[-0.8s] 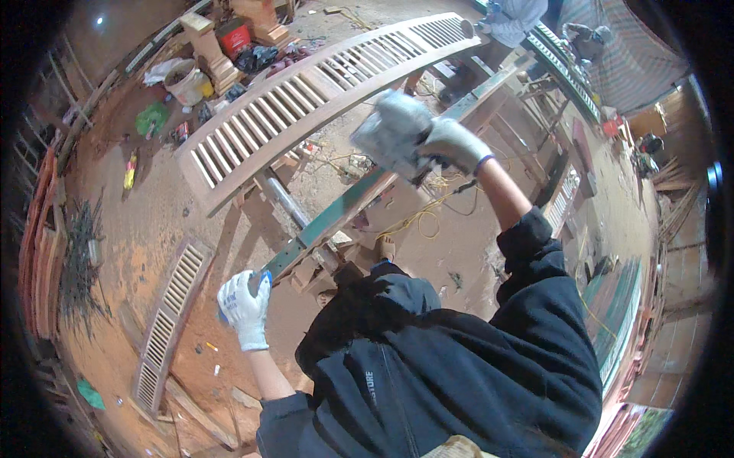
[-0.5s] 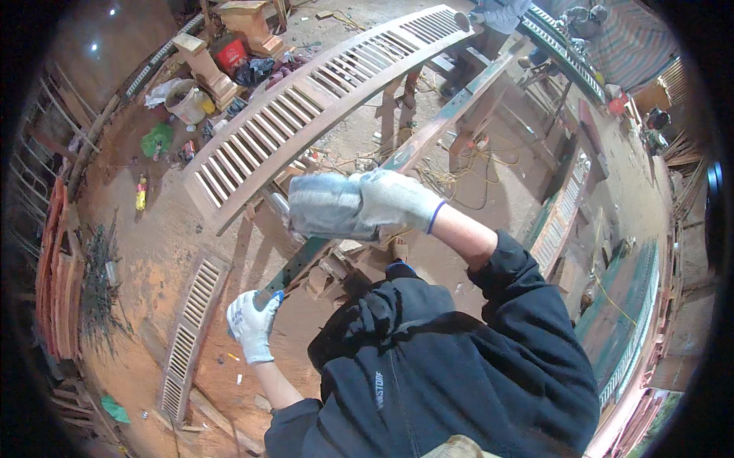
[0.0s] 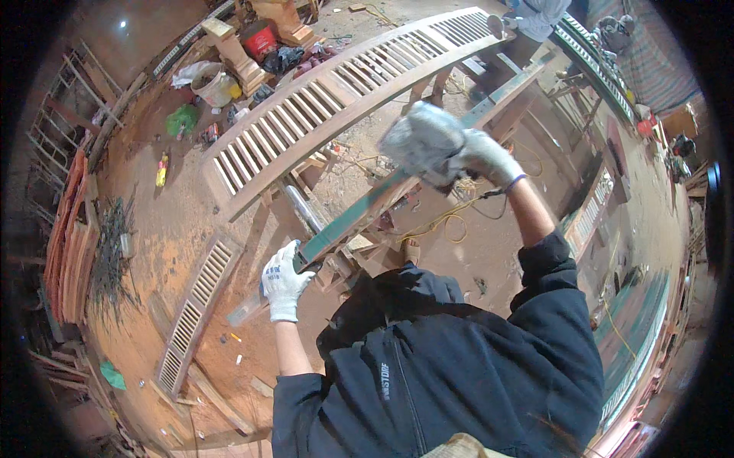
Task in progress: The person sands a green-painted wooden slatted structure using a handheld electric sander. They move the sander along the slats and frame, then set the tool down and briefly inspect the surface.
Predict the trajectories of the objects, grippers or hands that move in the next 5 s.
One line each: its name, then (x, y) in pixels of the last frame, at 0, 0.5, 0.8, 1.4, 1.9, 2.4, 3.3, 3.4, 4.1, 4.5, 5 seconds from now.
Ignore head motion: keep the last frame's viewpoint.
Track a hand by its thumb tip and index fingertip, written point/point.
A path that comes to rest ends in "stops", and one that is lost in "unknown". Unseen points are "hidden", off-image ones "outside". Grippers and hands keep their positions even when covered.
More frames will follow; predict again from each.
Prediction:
gray handheld electric sander: (425, 143) (457, 119) (387, 175) (441, 142) (511, 164) (521, 272) (530, 294) (531, 296) (546, 224) (555, 199) (545, 166)
green-painted louvered wooden shutter: (396, 184) (419, 165) (430, 150) (398, 185) (425, 162) (427, 157) (478, 126) (496, 122) (456, 135) (462, 131) (458, 140)
left hand: (314, 273)/(296, 241) (311, 275)/(295, 244) (304, 275)/(290, 245) (309, 275)/(288, 254) (385, 218)/(366, 184) (385, 212)/(372, 181) (461, 151)/(443, 125) (489, 143)/(475, 118) (479, 127)/(483, 130) (464, 105)/(471, 110) (466, 113)/(470, 115)
right hand: (448, 163)/(446, 143) (477, 135)/(481, 130) (402, 195)/(403, 172) (464, 157)/(461, 134) (525, 185)/(528, 180) (518, 285)/(523, 285) (523, 313)/(531, 311) (526, 308)/(535, 306) (548, 231)/(556, 223) (552, 207)/(559, 203) (553, 184)/(556, 176)

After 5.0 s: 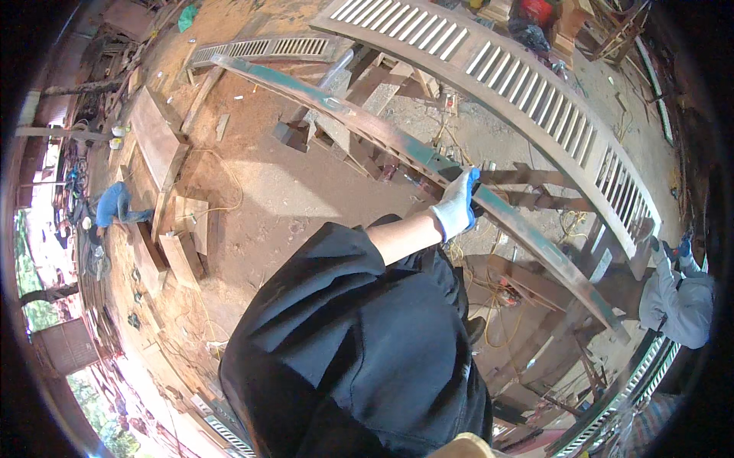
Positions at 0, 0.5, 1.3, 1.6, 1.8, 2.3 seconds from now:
gray handheld electric sander: (475, 331) (467, 354) (481, 376) (480, 373) (467, 370) (430, 371)
green-painted louvered wooden shutter: (430, 164) (423, 203) (412, 214) (414, 217) (412, 217) (422, 229)
left hand: (472, 168)/(474, 177) (421, 229)/(427, 230) (399, 258)/(408, 254) (403, 253)/(409, 251) (348, 229)/(363, 221) (377, 231)/(376, 207)
right hand: (452, 342)/(465, 348) (452, 358)/(465, 363) (464, 382)/(473, 385) (460, 379)/(470, 383) (450, 372)/(459, 377) (417, 375)/(427, 382)

